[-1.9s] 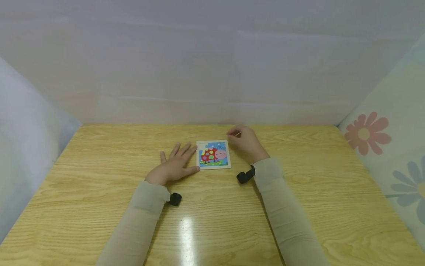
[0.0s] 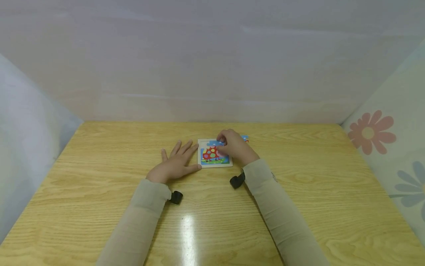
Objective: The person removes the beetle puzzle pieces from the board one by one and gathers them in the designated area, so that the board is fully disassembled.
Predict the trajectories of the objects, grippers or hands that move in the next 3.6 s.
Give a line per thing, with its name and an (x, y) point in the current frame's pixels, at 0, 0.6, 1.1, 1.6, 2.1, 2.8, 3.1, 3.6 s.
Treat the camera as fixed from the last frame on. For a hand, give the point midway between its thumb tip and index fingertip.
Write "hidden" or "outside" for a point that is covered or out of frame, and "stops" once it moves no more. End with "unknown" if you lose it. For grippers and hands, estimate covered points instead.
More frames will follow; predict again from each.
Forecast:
wide blue edge puzzle piece with a red strip: (214, 143) (214, 143) (214, 143) (214, 143) (212, 143) (222, 137) (233, 134) (247, 133)
right hand: (211, 145) (211, 144) (211, 144) (211, 141) (211, 140) (223, 134) (233, 130) (246, 129)

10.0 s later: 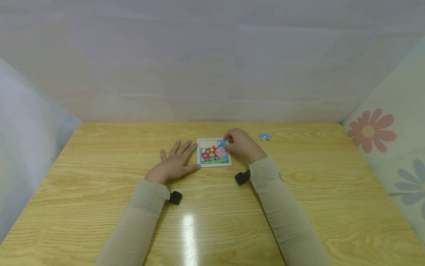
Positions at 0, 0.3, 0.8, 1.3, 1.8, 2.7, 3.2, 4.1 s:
blue corner puzzle piece with beetle antennae: (221, 143) (222, 143) (222, 143) (222, 142) (222, 142) (223, 139) (227, 136) (263, 127)
right hand: (218, 144) (218, 145) (219, 144) (218, 143) (217, 142) (219, 136) (223, 132) (260, 122)

